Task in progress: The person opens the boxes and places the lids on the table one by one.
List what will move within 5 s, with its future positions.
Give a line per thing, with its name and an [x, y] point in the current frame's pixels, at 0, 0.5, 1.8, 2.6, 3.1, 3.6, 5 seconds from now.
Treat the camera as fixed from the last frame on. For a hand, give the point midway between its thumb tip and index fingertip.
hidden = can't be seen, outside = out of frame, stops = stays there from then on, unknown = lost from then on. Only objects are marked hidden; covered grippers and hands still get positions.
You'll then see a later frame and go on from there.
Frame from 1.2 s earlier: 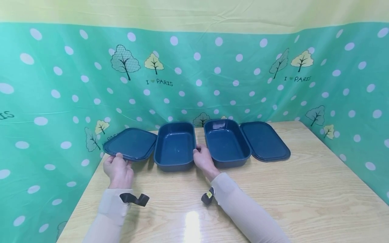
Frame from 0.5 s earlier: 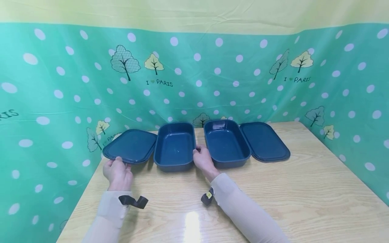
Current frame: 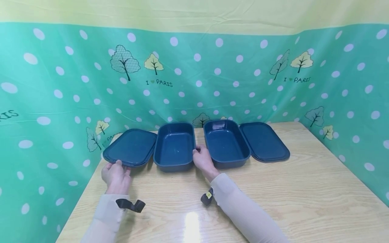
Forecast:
left hand: [112, 160] [111, 165] [113, 171] stops

